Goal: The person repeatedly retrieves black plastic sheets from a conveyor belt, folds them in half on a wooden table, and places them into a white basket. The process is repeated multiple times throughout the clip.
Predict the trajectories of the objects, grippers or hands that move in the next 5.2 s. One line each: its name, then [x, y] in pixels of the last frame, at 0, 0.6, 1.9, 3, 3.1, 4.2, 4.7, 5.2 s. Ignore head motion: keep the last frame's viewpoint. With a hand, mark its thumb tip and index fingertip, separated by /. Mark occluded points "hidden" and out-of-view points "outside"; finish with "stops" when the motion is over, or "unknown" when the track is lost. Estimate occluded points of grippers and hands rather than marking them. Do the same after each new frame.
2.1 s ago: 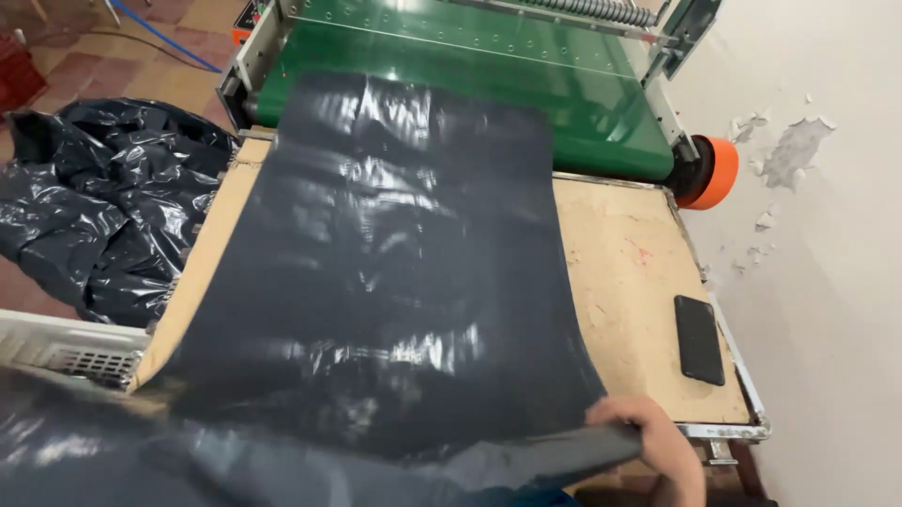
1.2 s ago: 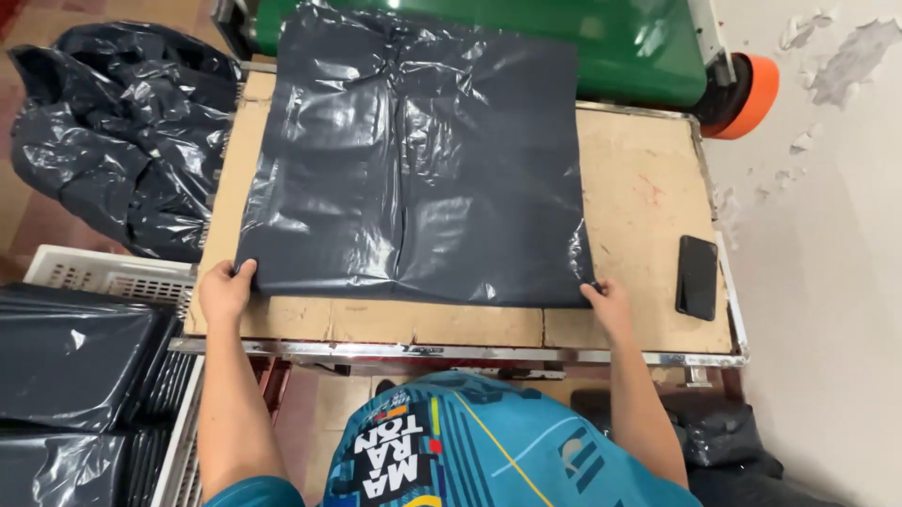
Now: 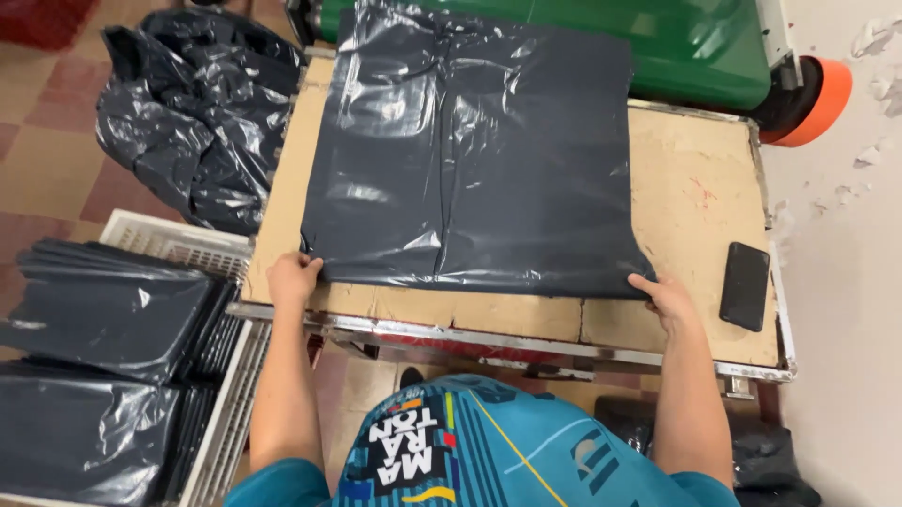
black plastic sheet: [472, 158] [477, 179] [478, 181] [497, 193] [492, 211] [474, 181] [456, 213] [455, 203]
left hand: [319, 260]/[307, 262] [318, 267]/[309, 272] [433, 170]/[425, 136] [369, 86]/[399, 107] [339, 111]/[363, 131] unknown
right hand: [623, 275]/[634, 276] [626, 302]/[636, 299] [490, 177]/[497, 153] [634, 131]/[630, 136] [631, 157]/[626, 161] [653, 116]/[650, 114] [609, 287]/[609, 282] [544, 242]/[570, 216]

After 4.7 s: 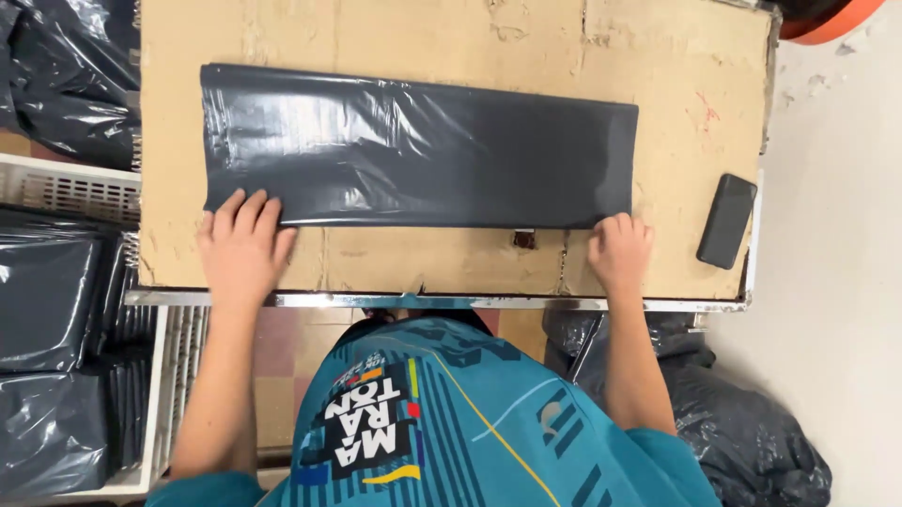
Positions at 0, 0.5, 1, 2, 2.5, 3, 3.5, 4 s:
black plastic sheet: [420, 152] [418, 139] [421, 148] [470, 225] [519, 184] [529, 190] [336, 274] outside
left hand: [296, 223]/[283, 199] [338, 178]/[292, 134] [388, 136]/[351, 76] [422, 159]/[421, 196] [438, 179]/[424, 182] [510, 165]/[502, 152] [301, 384]/[261, 371] outside
right hand: [595, 232]/[595, 227] [528, 185]/[560, 150] [517, 128]/[543, 87] [464, 277]/[465, 262] [501, 268]/[500, 264] [547, 256]/[538, 259] [398, 274]/[397, 254] [66, 424]/[31, 405]

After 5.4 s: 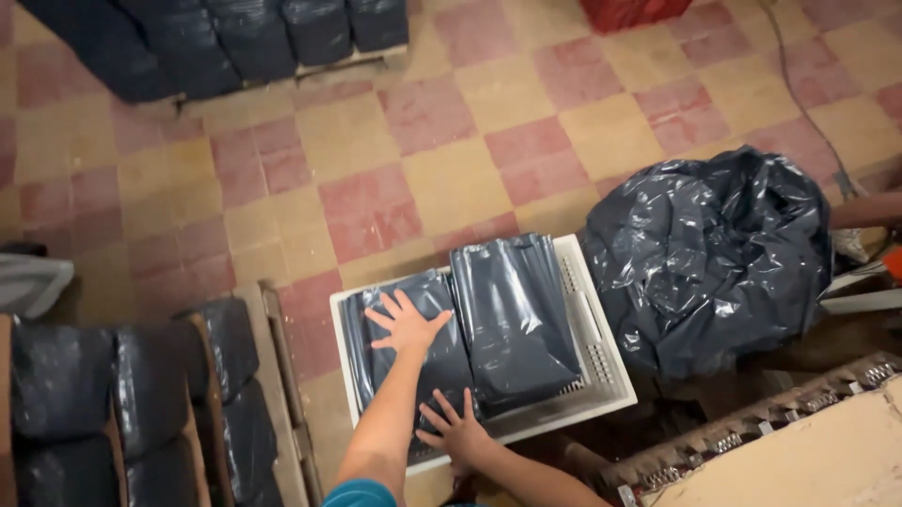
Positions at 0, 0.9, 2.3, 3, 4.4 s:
black plastic sheet: [409, 359] [458, 384] stops
left hand: [450, 313]/[393, 292] outside/[560, 481] outside outside outside
right hand: [448, 477]/[416, 434] outside outside outside outside

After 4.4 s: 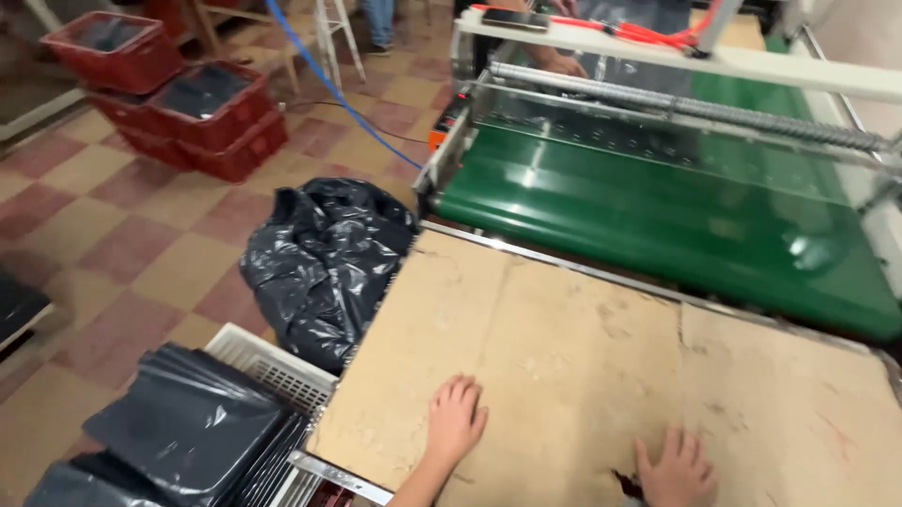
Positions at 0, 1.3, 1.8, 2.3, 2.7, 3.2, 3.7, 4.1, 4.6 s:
black plastic sheet: [613, 120] [613, 120] [613, 120] [567, 219] [584, 302] [529, 486] [537, 358] [537, 349] [533, 366]
left hand: [485, 408]/[480, 389] [495, 387]/[490, 384] [544, 270]/[546, 277] [520, 245]/[521, 262] [500, 330]/[489, 330] unknown
right hand: [637, 439]/[675, 425] [633, 438]/[670, 421] [634, 436]/[668, 420] [639, 439]/[670, 425] [677, 441]/[731, 417] outside [738, 435]/[737, 448] [713, 506]/outside outside

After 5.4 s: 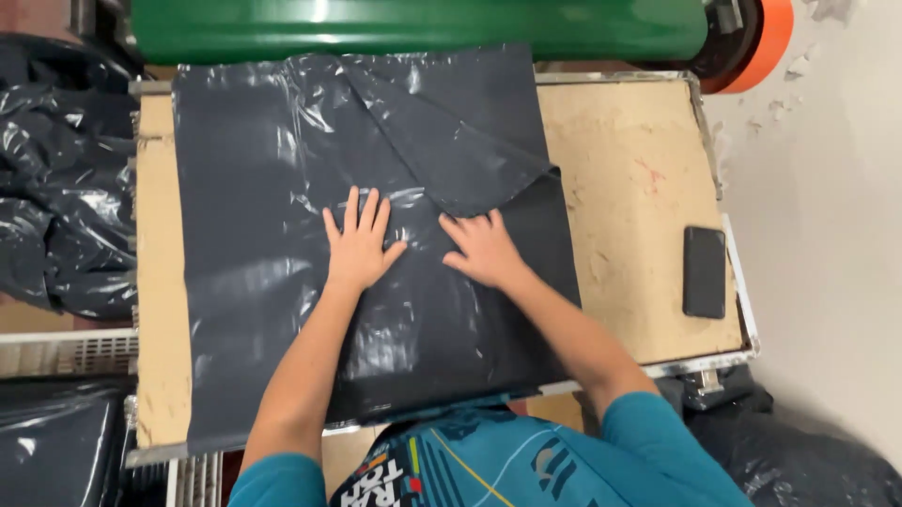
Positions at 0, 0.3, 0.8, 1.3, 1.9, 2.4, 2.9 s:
black plastic sheet: [374, 239] [385, 234] [381, 220] [371, 258] [374, 274] [364, 275] [363, 242]
left hand: [403, 245]/[385, 203] [406, 233]/[384, 193] [391, 197]/[366, 162] [291, 206]/[266, 204] [155, 228]/[143, 213] [241, 199]/[225, 169] unknown
right hand: [442, 256]/[440, 217] [470, 152]/[469, 119] [506, 84]/[518, 76] [533, 154]/[534, 158] [562, 192]/[540, 185] [507, 167]/[503, 143] [559, 130]/[560, 124]

